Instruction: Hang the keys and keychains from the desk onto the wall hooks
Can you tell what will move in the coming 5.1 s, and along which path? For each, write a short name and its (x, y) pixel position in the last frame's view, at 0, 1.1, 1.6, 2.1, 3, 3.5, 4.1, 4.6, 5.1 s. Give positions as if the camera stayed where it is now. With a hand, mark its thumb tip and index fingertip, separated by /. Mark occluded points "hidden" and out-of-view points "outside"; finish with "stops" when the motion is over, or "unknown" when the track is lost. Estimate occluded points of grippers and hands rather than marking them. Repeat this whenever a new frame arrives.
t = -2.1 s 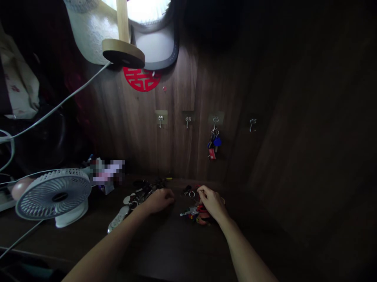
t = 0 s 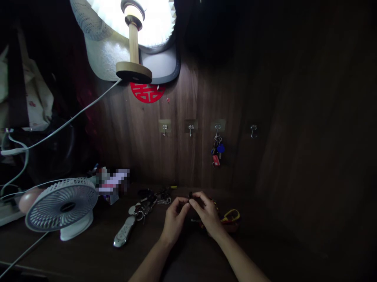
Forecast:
black clip keychain with metal ring: (189, 199) (165, 137) (165, 144) stops
small dark key on ring: hidden hidden hidden hidden hidden (176, 204) (183, 209) (183, 213) (181, 209)
left hand: (189, 204)/(189, 204) (167, 139)/(165, 142) (166, 151)/(165, 152) (164, 173)/(162, 173) (170, 206)/(168, 193) (180, 219)/(184, 215) (166, 206)/(172, 200) (179, 217)/(183, 215) (177, 206)/(179, 205)
right hand: (191, 200)/(189, 199) (192, 197)/(189, 198) (193, 197)/(189, 197) (194, 196)/(190, 197) (198, 194)/(195, 195) (198, 195)/(195, 197) (197, 197)/(194, 197) (192, 204)/(188, 204) (187, 208)/(184, 207)

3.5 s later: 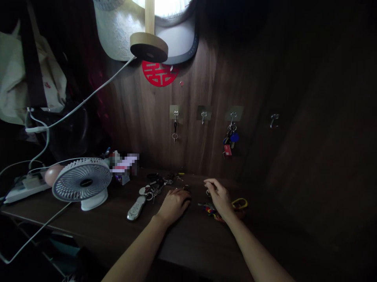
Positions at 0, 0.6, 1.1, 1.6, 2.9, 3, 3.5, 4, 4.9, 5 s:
small dark key on ring: (185, 189) (192, 194) (192, 197) (190, 194) (194, 191) (195, 191) (192, 189) (181, 185) (174, 126) (175, 125)
left hand: (189, 203)/(193, 200) (175, 190)/(181, 185) (188, 201)/(192, 199) (186, 191)/(188, 190) (189, 194)/(191, 193) (190, 195)/(192, 193) (191, 191)/(191, 191) (183, 179)/(183, 180) (172, 123)/(176, 122) (173, 121)/(176, 120)
right hand: (208, 182)/(204, 184) (207, 184)/(203, 184) (201, 190)/(197, 190) (196, 193)/(192, 192) (199, 189)/(199, 192) (199, 188)/(199, 191) (196, 188)/(196, 191) stops

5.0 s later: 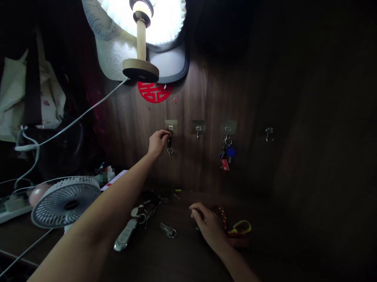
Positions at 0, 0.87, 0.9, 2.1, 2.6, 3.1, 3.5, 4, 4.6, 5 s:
black-headed keys on ring: (154, 200) (154, 200) (154, 200) (154, 202) (160, 208) (165, 213) (168, 217) (173, 215) (173, 220) (173, 222)
left hand: (167, 136)/(170, 135) (166, 142)/(169, 136) (165, 142)/(169, 136) (154, 200)/(158, 196) (161, 210)/(164, 205) (166, 221)/(168, 199) (163, 224)/(172, 201) (170, 225)/(174, 208) (163, 215)/(170, 210) (167, 217)/(173, 212)
right hand: (194, 211)/(189, 211) (194, 211)/(189, 211) (194, 211)/(189, 211) (192, 213)/(189, 215) (192, 213)/(188, 215) (191, 214)/(188, 216) (188, 214)/(184, 216) (185, 214)/(181, 216) (186, 218)/(178, 212) (180, 219)/(178, 221)

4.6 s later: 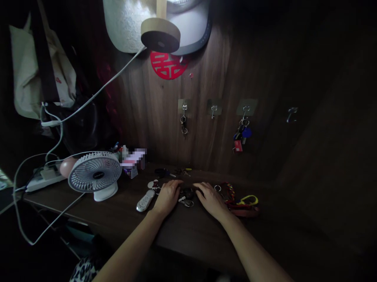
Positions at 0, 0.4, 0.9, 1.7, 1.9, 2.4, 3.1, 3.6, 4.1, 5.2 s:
black-headed keys on ring: (187, 192) (187, 193) (188, 192) (180, 181) (182, 176) (200, 134) (211, 122) (211, 127) stops
left hand: (178, 188)/(184, 184) (182, 189)/(187, 186) (190, 198)/(190, 184) (182, 183)/(183, 177) (185, 178)/(185, 173) (205, 137)/(204, 131) (215, 124)/(212, 119) (209, 135)/(206, 131) (204, 165)/(205, 161) (173, 181)/(169, 174)
right hand: (198, 191)/(191, 186) (193, 192)/(191, 193) (192, 185)/(192, 188) (199, 185)/(196, 189) (200, 187)/(197, 190) (218, 185)/(215, 189) (215, 186)/(213, 189) stops

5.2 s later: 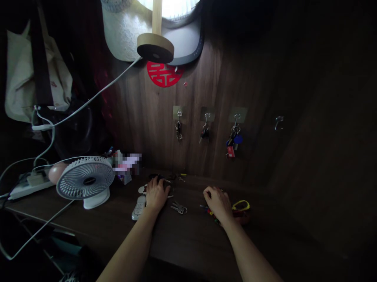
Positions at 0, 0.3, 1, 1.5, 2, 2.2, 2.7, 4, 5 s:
black key with dark blue fob: (154, 178) (156, 177) (179, 191) (187, 194) (183, 189) (182, 187) (190, 187) (183, 194) (186, 195)
left hand: (167, 187)/(163, 180) (167, 186)/(162, 179) (176, 197)/(180, 187) (185, 191)/(181, 181) (178, 182)/(175, 176) (178, 183)/(174, 176) (182, 186)/(179, 179) (183, 185)/(184, 188) (187, 188)/(188, 188)
right hand: (206, 191)/(204, 195) (206, 192)/(204, 195) (205, 191)/(203, 194) (197, 194)/(189, 190) (185, 197)/(184, 188) (185, 196)/(186, 191) (190, 190)/(192, 184) (193, 187)/(190, 187) (190, 191)/(187, 194)

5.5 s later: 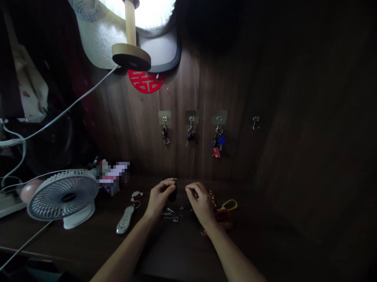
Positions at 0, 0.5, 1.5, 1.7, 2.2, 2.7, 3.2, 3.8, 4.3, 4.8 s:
black key with dark blue fob: (173, 193) (183, 153) (193, 136) stops
silver-white fob keychain with round tag: (125, 219) (125, 219) (125, 219) (125, 219) (125, 219) (125, 219) (125, 219) (126, 218) (123, 218) (130, 211)
left hand: (174, 185)/(174, 184) (183, 144)/(183, 143) (194, 128)/(193, 127) (192, 132)/(191, 131) (186, 157)/(184, 148) (171, 184)/(173, 182) (156, 192)/(157, 189) (158, 199)/(156, 193) (162, 201)/(162, 196) (158, 197)/(165, 193)

